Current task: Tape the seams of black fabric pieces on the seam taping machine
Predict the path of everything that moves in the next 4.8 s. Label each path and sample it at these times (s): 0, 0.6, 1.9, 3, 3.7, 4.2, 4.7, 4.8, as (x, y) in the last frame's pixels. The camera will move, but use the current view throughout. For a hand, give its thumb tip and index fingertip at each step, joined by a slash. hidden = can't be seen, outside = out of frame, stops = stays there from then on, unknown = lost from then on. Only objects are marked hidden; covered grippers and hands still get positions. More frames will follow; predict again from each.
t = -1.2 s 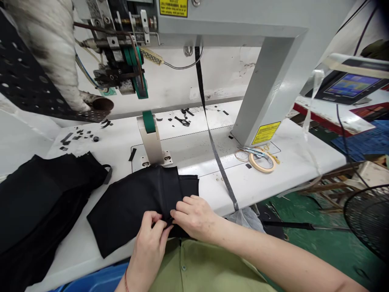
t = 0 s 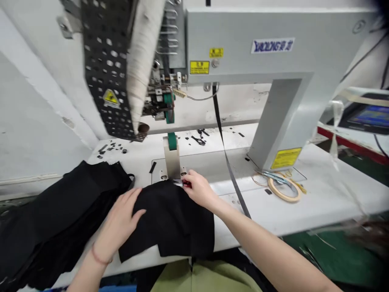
black fabric piece with taped seams: (169, 219) (168, 221) (192, 218) (165, 211) (158, 221) (155, 238) (28, 270) (33, 235)
small thread snips: (184, 183) (192, 176) (210, 190) (226, 189) (185, 178) (160, 175) (124, 170) (109, 156)
left hand: (144, 208)/(143, 189) (132, 209)/(132, 206) (176, 198)/(173, 198) (135, 197)/(133, 203) (121, 215)/(120, 219) (108, 260)/(114, 253) unknown
right hand: (184, 186)/(180, 185) (187, 181)/(190, 181) (204, 190)/(204, 192) (220, 202)/(213, 197) (179, 182)/(180, 183) (215, 196)/(219, 199) (104, 177)/(111, 179) (90, 162)/(99, 161)

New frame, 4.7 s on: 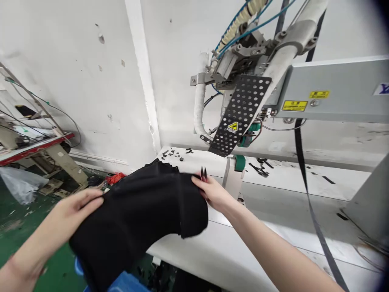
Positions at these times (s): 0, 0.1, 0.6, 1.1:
black fabric piece with taped seams: (143, 217) (140, 196) (144, 190) (118, 216)
small thread snips: (204, 175) (187, 160) (166, 169) (140, 179)
stack of taped black fabric pieces: (155, 168) (153, 174) (147, 200) (116, 210)
right hand: (191, 175)/(189, 178) (177, 161)/(178, 162) (163, 174)/(171, 176) (126, 195)/(129, 192)

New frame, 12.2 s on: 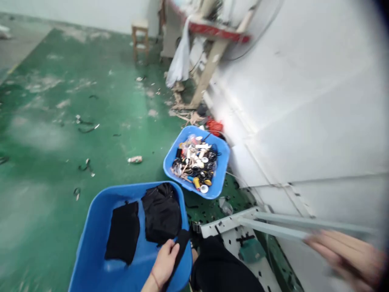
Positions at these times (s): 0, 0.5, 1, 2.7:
black fabric piece: (179, 247) outside hidden hidden
left hand: (179, 241)/(177, 250) outside unknown

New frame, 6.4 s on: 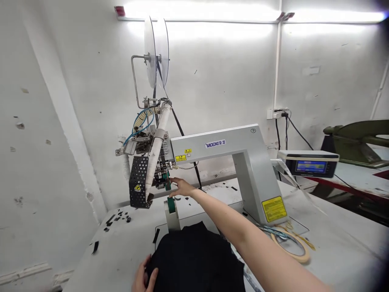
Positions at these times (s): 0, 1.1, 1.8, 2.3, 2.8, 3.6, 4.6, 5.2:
small thread snips: hidden (192, 215) (191, 195) (192, 195) (193, 193) (192, 186) stops
black fabric piece: hidden (187, 263) (176, 233) (177, 232) (177, 228) (172, 219) (173, 216) (173, 214)
right hand: (169, 195)/(168, 182) (186, 224)/(192, 225) (183, 196)/(187, 202) (183, 196)/(187, 202) (183, 192)/(189, 200) (183, 186)/(187, 191) stops

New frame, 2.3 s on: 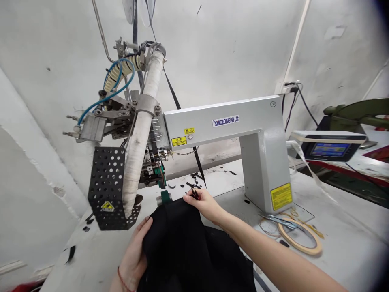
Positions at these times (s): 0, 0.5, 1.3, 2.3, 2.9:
small thread snips: (194, 193) (196, 190) (194, 180) stops
black fabric piece: (176, 245) (176, 239) (169, 227) (169, 222) (170, 220)
left hand: (155, 217)/(155, 214) (153, 210)/(153, 211) (151, 196)/(163, 193) (151, 198)/(167, 195) (152, 199)/(168, 192)
right hand: (183, 195)/(188, 201) (184, 190)/(191, 199) (182, 180)/(187, 186) stops

